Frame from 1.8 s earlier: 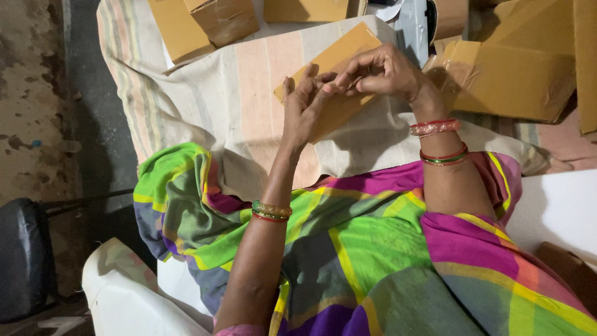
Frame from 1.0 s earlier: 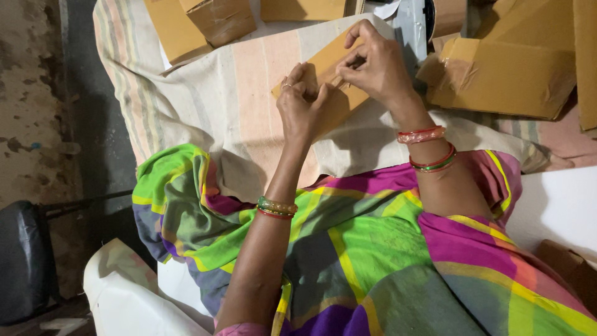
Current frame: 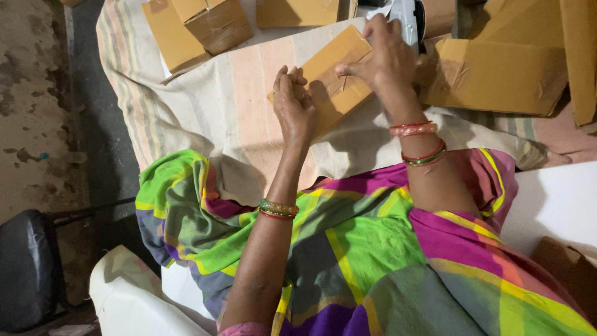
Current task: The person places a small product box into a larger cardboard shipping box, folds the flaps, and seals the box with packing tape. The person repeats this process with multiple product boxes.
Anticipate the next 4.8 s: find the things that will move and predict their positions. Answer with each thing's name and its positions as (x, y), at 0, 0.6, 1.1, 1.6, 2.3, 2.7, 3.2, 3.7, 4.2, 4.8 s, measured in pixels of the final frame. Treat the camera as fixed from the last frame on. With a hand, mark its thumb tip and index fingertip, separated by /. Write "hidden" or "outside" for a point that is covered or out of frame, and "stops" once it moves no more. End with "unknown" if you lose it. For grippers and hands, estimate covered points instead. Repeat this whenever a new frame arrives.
open-ended cardboard box with loose flap: (493, 77) (493, 75) (509, 87) (547, 158) stops
strip of brown packing tape: hidden hidden hidden hidden (431, 37) (436, 40) (435, 44) (435, 52) (448, 73) (384, 41)
left hand: (301, 95)/(297, 73) (347, 103)/(335, 58) (351, 113)/(342, 58) (350, 113)/(334, 52) (347, 113)/(345, 57) (349, 113)/(335, 52) (348, 113)/(333, 52) (350, 113)/(321, 54) stops
right hand: (340, 70)/(369, 34) (434, 51)/(458, 13) (500, 75)/(519, 65) unknown

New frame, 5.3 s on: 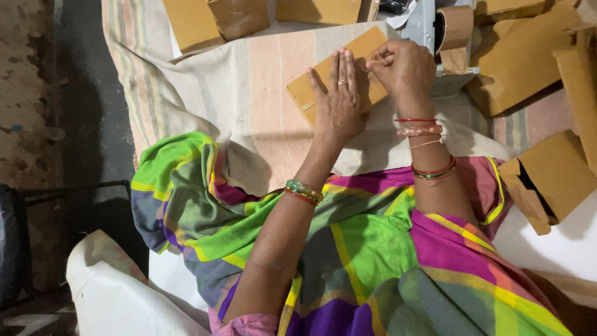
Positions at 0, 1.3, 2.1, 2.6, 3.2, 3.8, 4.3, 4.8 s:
closed brown cardboard box: (348, 79) (348, 79) (348, 79) (348, 79) (348, 79) (350, 86) (372, 74) (345, 70)
strip of brown packing tape: hidden hidden hidden hidden (350, 82) (350, 82) (371, 89) hidden
strip of brown packing tape: (381, 60) (376, 66) (380, 66) (375, 68) (372, 66) (372, 70) (399, 75) hidden
left hand: (367, 116)/(350, 57) (359, 114)/(349, 58) (365, 120)/(366, 62) (373, 108)/(369, 68) (372, 122)/(335, 76) (323, 109)/(284, 98) (328, 105)/(310, 72) (328, 122)/(310, 86)
right hand: (368, 63)/(381, 53) (371, 54)/(413, 28) (380, 60)/(400, 39) (378, 55)/(393, 46) (380, 54)/(390, 52) (381, 56)/(387, 68) (402, 60)/(405, 37) (400, 69)/(392, 57)

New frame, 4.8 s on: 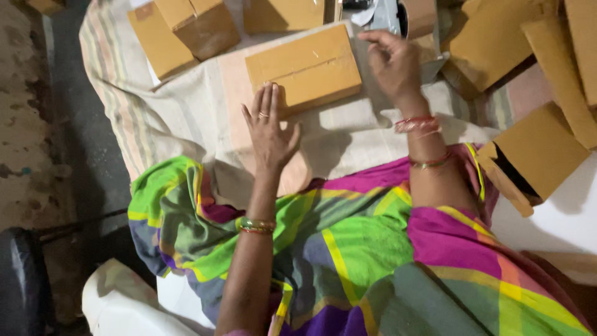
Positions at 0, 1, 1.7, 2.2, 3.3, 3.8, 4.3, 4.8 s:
closed brown cardboard box: (303, 70) (302, 61) (306, 74) (315, 76) (314, 69) (312, 82) (120, 60) (152, 38)
strip of brown packing tape: hidden hidden hidden (316, 71) (318, 68) (318, 77) (109, 52) (145, 28)
strip of brown packing tape: hidden hidden hidden (349, 58) (344, 58) (346, 58) (97, 24) (133, 10)
left hand: (300, 122)/(274, 90) (318, 102)/(269, 65) (269, 82)/(256, 84) (272, 121)/(284, 88) (285, 87)/(259, 80) (281, 95)/(278, 96) (123, 84)/(114, 98) (161, 72)/(146, 77)
right hand: (366, 57)/(356, 46) (308, 82)/(330, 50) (346, 62)/(350, 39) (381, 34)/(384, 39) (346, 43)/(358, 28) (359, 41)/(359, 34) (380, 38)/(387, 25) (378, 45)/(390, 28)

